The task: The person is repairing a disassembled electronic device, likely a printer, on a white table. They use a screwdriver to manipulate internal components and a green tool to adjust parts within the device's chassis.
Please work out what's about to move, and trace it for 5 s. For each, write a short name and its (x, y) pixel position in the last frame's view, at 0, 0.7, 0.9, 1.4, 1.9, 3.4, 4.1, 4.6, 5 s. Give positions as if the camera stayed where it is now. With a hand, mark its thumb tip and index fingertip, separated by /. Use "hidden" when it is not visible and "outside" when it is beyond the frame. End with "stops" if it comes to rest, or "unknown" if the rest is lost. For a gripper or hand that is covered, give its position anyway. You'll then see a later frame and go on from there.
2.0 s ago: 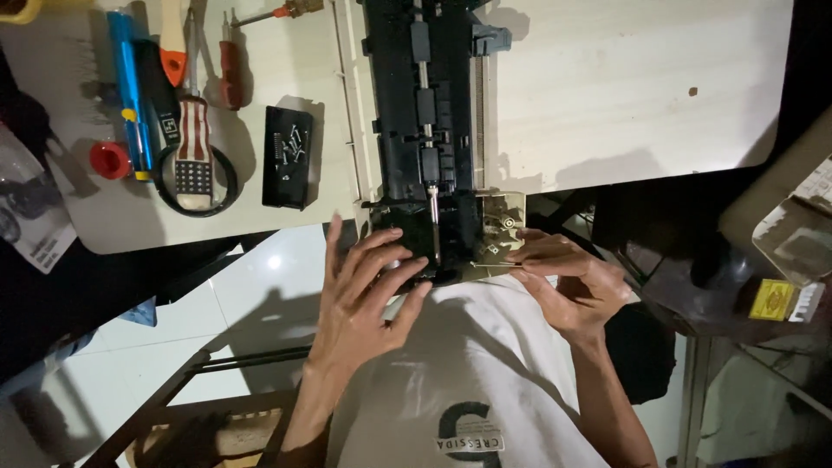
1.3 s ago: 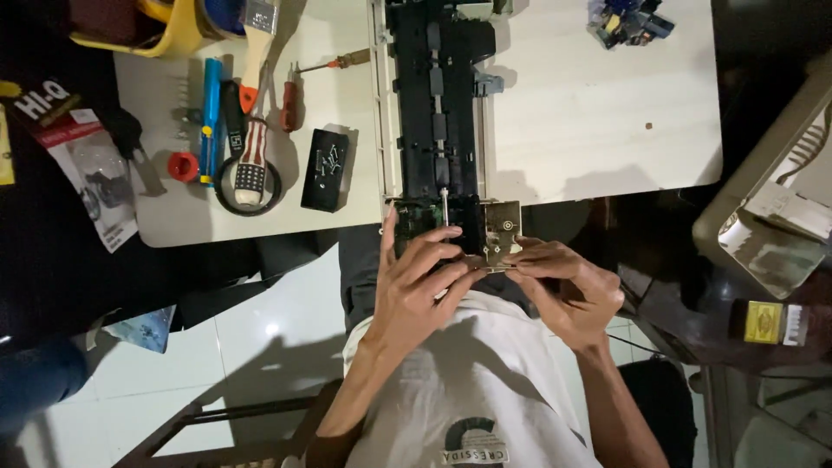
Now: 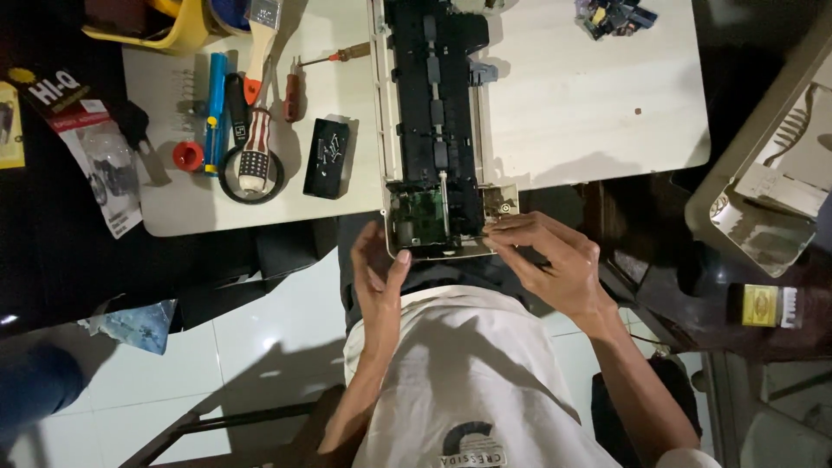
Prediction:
open printer chassis with black roller assembly: (435, 104) (435, 108) (434, 110) (436, 107) (433, 106) (417, 100) stops
small L-shaped metal hex key: (484, 235) (481, 237) (481, 245) (482, 258) (486, 272) (499, 301) (496, 299) (481, 294) (472, 279)
left hand: (408, 254)/(375, 226) (422, 272)/(407, 234) (425, 273)/(405, 230) (421, 267)/(396, 223) (421, 264)/(388, 219) (413, 269)/(376, 219) (399, 264)/(373, 223) stops
right hand: (490, 242)/(488, 234) (495, 244)/(491, 237) (492, 256)/(491, 248) (494, 264)/(490, 266) (490, 266)/(488, 277) (504, 307)/(510, 312) (502, 302)/(504, 306) (490, 285)/(490, 287) (469, 278)/(476, 282)

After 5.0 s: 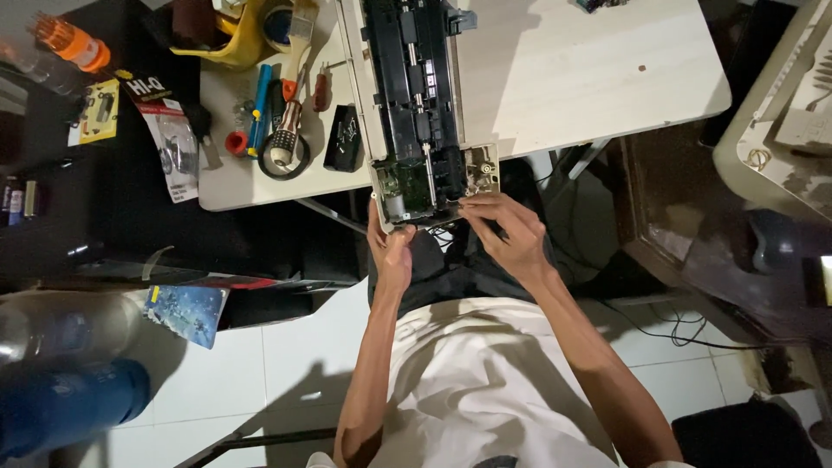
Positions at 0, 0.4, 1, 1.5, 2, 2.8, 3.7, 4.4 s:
small L-shaped metal hex key: (455, 203) hidden hidden hidden hidden hidden (470, 192) (460, 194)
left hand: (413, 231)/(380, 195) (416, 231)/(384, 193) (413, 232)/(383, 197) (415, 230)/(379, 193) (412, 229)/(380, 196) (414, 234)/(381, 207) (417, 229)/(394, 198) (416, 227)/(396, 197)
right hand: (453, 205)/(458, 203) (453, 208)/(453, 203) (444, 202)/(446, 206) (451, 200)/(452, 210) (453, 198)/(453, 203) (447, 199)/(453, 187) (477, 197)/(477, 181) (480, 180)/(473, 185)

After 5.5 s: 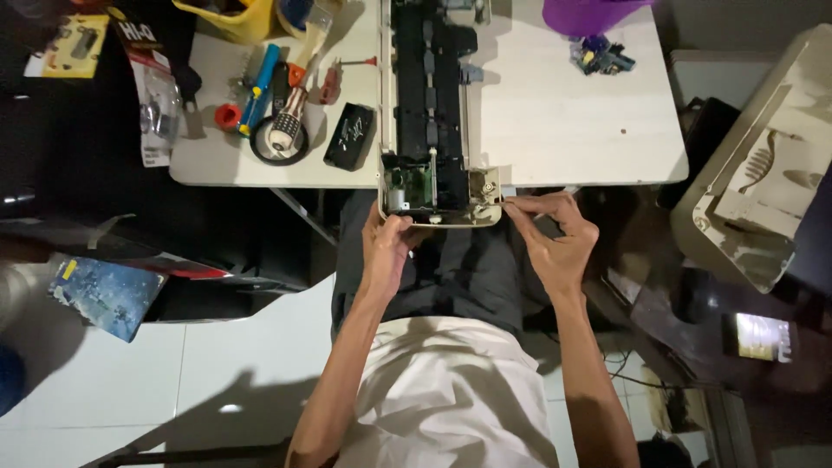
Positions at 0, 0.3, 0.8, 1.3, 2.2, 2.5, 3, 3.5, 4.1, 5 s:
small L-shaped metal hex key: (499, 202) (495, 199) (494, 198) (488, 202) (517, 151) (512, 129) (499, 103) (499, 103) hidden hidden
screwdriver with translucent amber handle: (364, 61) (364, 61) (364, 61) (364, 61) (364, 61) (364, 61) (364, 61) (365, 73) (310, 45) (443, 54)
left hand: (409, 220)/(395, 191) (419, 215)/(406, 192) (420, 208)/(373, 181) (479, 211)/(473, 196) (440, 182)/(440, 180) (366, 157)/(369, 149) (347, 166)/(345, 162) (330, 188)/(328, 179) (309, 134)/(296, 119) (412, 87)/(418, 83)
right hand: (507, 207)/(516, 199) (505, 197)/(516, 195) (506, 192)/(516, 191) (509, 196)/(517, 192) (536, 143)/(541, 138) (523, 124)/(527, 112) (490, 56)/(497, 54) (390, 71)/(387, 79) (331, 72)/(311, 70) (448, 74)/(458, 88)

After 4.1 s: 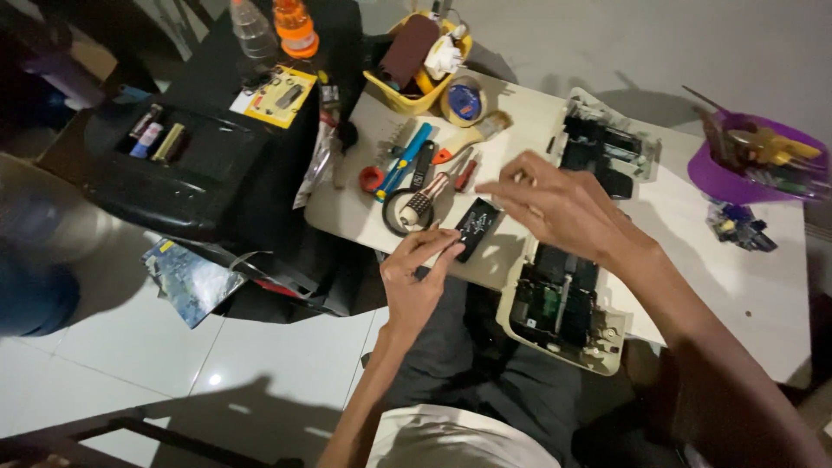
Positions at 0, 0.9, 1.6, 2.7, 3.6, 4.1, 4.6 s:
screwdriver with translucent amber handle: (510, 186) (619, 239) (668, 250) (642, 266) (717, 271) (682, 274) (680, 257)
left hand: (462, 243)/(458, 231) (577, 236)/(586, 236) (622, 242)/(633, 242) (621, 297)/(610, 296) (684, 253)/(681, 252) (664, 258)/(659, 257) (681, 243)/(678, 246)
right hand: (503, 197)/(485, 188) (620, 239)/(624, 252) (662, 251)/(656, 251) (649, 270)/(645, 265) (675, 261)/(694, 268) (656, 266)/(671, 270) (662, 258)/(665, 248)

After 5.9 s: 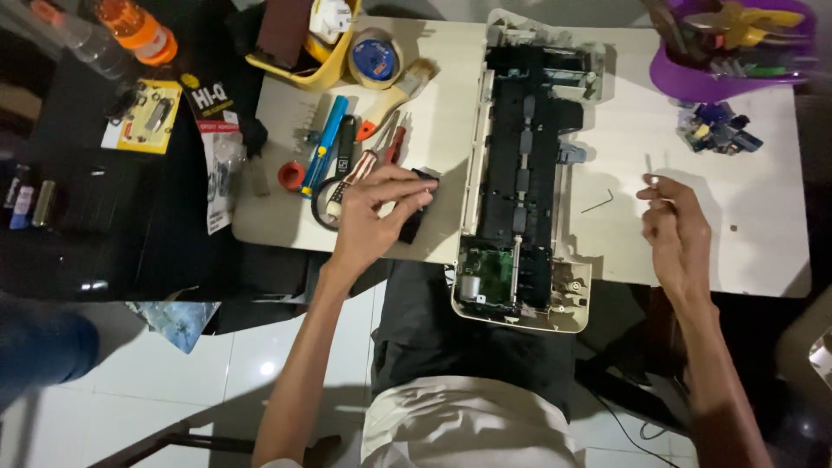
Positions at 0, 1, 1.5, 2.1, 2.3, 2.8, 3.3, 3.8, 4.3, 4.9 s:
screwdriver with translucent amber handle: (654, 192) (587, 246) (575, 242) (577, 246) (578, 246) (578, 244) (573, 250) (582, 240) (591, 243) (625, 203)
left hand: (429, 196)/(434, 182) (523, 227)/(535, 220) (517, 234)/(529, 230) (520, 240)/(526, 228) (520, 242)/(527, 232) (521, 242)/(527, 235) (517, 241)/(528, 233) (518, 235)/(527, 230) (521, 238)/(531, 231) (558, 211)/(568, 210)
right hand: (665, 208)/(648, 187) (593, 251)/(588, 250) (581, 263)/(569, 238) (574, 259)/(572, 242) (573, 260)/(577, 242) (578, 253)/(576, 238) (578, 267)/(571, 243) (579, 255)/(584, 226) (576, 259)/(596, 220) (616, 202)/(641, 186)

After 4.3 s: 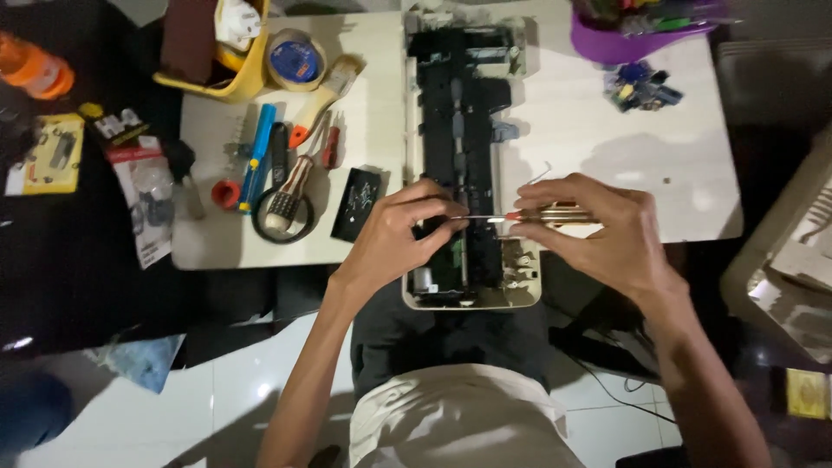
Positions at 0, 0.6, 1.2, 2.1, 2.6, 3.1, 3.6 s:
screwdriver with translucent amber handle: (523, 217) (549, 173) (543, 171) (546, 171) (536, 185) (535, 201) (519, 207)
left hand: (459, 222)/(468, 214) (489, 190)/(499, 188) (487, 188)/(493, 185) (488, 192)/(495, 186) (482, 197)/(483, 188) (479, 198)/(487, 193) (477, 209)/(481, 201)
right hand: (512, 234)/(524, 194) (541, 173)/(560, 154) (540, 169)/(556, 147) (540, 171)/(558, 146) (522, 188)/(540, 165) (536, 205)/(526, 196) (519, 206)/(515, 201)

